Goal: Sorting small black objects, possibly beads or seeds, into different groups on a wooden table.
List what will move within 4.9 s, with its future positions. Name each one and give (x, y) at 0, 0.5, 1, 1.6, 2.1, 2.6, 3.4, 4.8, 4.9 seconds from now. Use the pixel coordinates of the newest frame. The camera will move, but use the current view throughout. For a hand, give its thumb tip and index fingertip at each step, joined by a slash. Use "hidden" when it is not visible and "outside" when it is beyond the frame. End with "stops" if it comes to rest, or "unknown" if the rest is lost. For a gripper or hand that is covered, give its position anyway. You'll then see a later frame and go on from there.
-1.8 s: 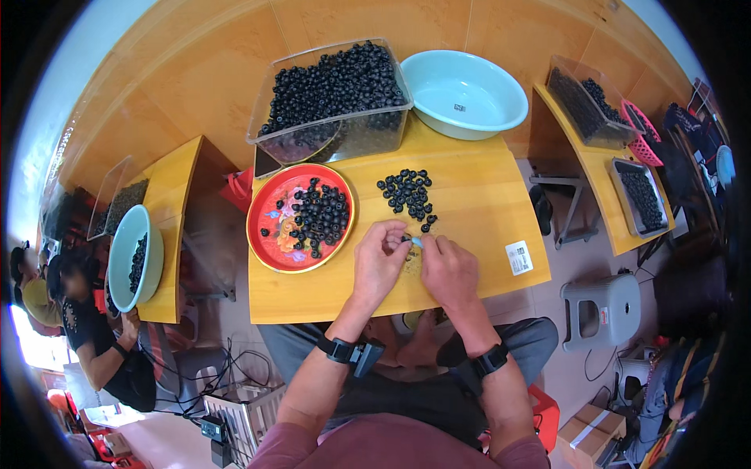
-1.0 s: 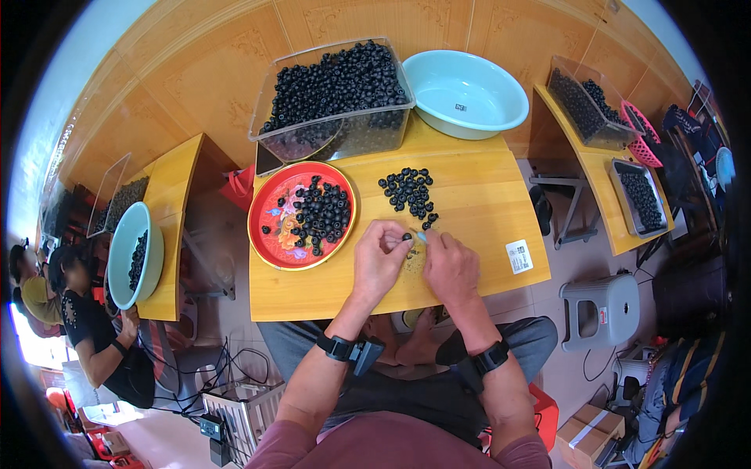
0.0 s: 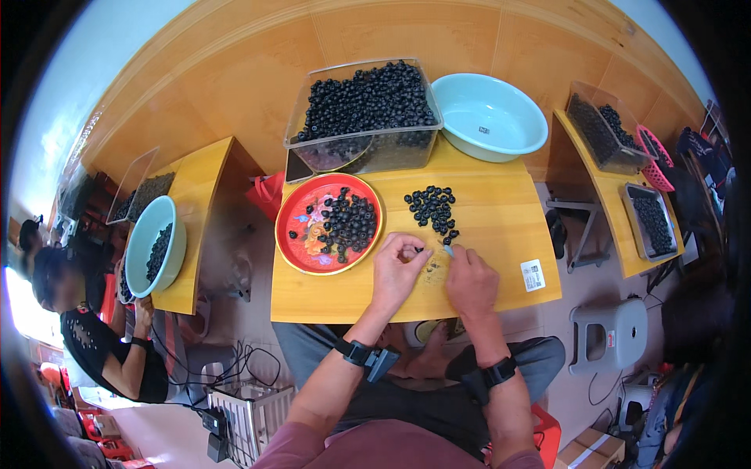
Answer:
small black seed: (446, 242) (446, 242) (446, 242) (446, 242) (446, 242) (444, 239) (426, 250) (422, 249) (417, 250)

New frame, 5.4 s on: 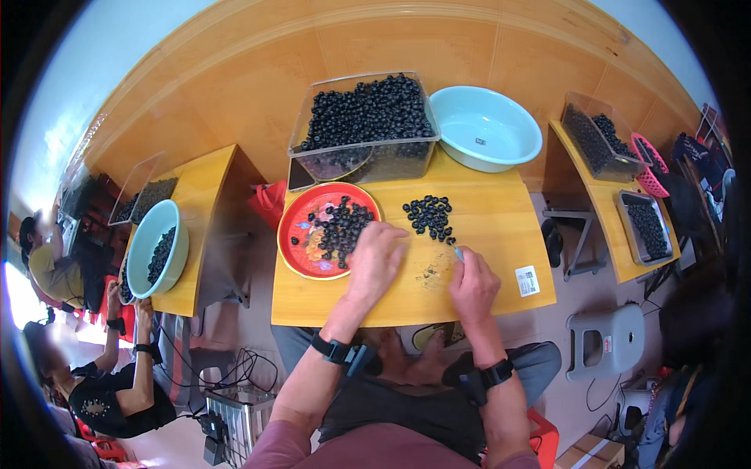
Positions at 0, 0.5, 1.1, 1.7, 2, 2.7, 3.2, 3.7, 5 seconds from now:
small light-blue craft knife: (459, 253) (463, 249) (453, 245) (457, 233) (457, 234) (437, 235) (439, 236) (443, 238) (447, 244)
small black seed: (451, 240) (443, 244) (417, 241) (418, 231) hidden hidden hidden hidden hidden
left hand: (399, 245)/(401, 233) (443, 250)/(441, 241) (418, 247)/(416, 238) (419, 234)/(420, 225) (419, 235)/(421, 229) (405, 235)/(406, 229) (408, 239)/(405, 233) (413, 240)/(410, 232) (412, 247)/(411, 243)
right hand: (460, 259)/(462, 249) (463, 252)/(464, 244) (458, 252)/(459, 250) (463, 240)/(466, 241) (462, 241)/(465, 243) (447, 247)/(448, 245) (450, 246)/(451, 245) (452, 243)/(454, 244) (453, 250)/(454, 248)

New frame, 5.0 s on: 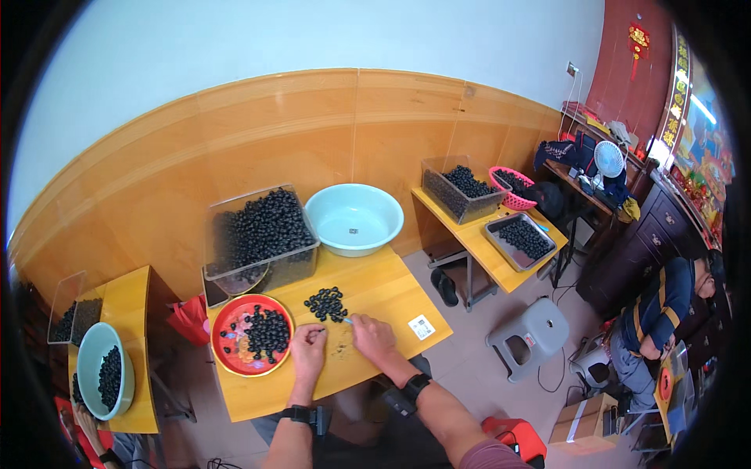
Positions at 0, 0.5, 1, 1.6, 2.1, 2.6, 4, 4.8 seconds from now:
small black seed: hidden hidden hidden (319, 330) (332, 321) stops
left hand: (321, 332)/(319, 330) (331, 327)/(327, 321) (326, 329)/(322, 324) (322, 332)/(317, 329) (334, 326)/(328, 318) stops

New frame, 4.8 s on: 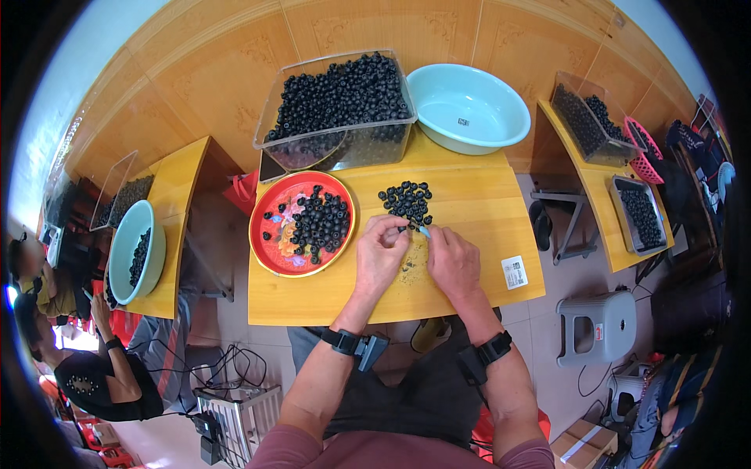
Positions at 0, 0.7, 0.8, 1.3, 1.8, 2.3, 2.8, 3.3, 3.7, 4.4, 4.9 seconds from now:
small black seed: hidden hidden hidden hidden hidden hidden (392, 227) (396, 227) (402, 230) (402, 230) (408, 232)
left hand: (407, 233)/(406, 225) (410, 237)/(404, 220) (410, 237)/(404, 220) (410, 237)/(403, 221) (401, 231)/(398, 221) (373, 222)/(375, 206) (397, 231)/(395, 218) (398, 234)/(393, 222) (408, 233)/(406, 224) stops

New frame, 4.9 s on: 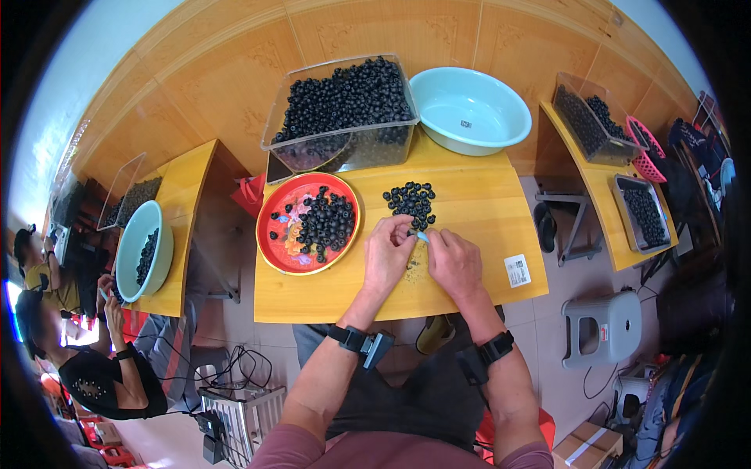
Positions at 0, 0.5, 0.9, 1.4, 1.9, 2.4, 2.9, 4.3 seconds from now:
small light-blue craft knife: (422, 236) (423, 236) (432, 227) (433, 225) (434, 225) (434, 226) (425, 233) (432, 229)
small black seed: (412, 232) (411, 232) (405, 227) (348, 207) hidden hidden hidden hidden
left hand: (413, 237)/(410, 220) (415, 237)/(406, 224) (410, 233)/(405, 222) (354, 213)/(352, 199) (411, 231)/(405, 218) stops

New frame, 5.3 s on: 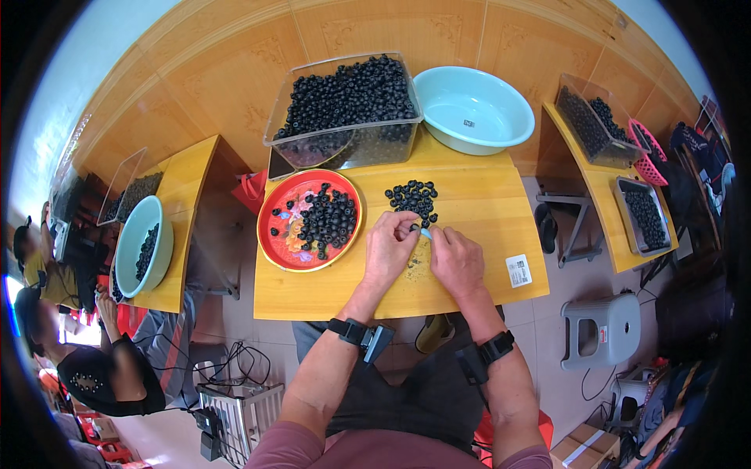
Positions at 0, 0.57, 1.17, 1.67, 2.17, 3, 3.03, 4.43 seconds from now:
small light-blue craft knife: (426, 233) (428, 232) (429, 229) (436, 223) (439, 221) (432, 230) stops
left hand: (416, 232)/(413, 216) (418, 232)/(410, 214) (414, 230)/(408, 214) (334, 213)/(330, 202) (425, 227)/(417, 215) (412, 233)/(407, 223) stops
right hand: (436, 240)/(436, 236) (439, 240)/(438, 232) (438, 237)/(438, 232) (445, 231)/(446, 229) (445, 228)/(448, 227) (441, 236)/(443, 236) stops

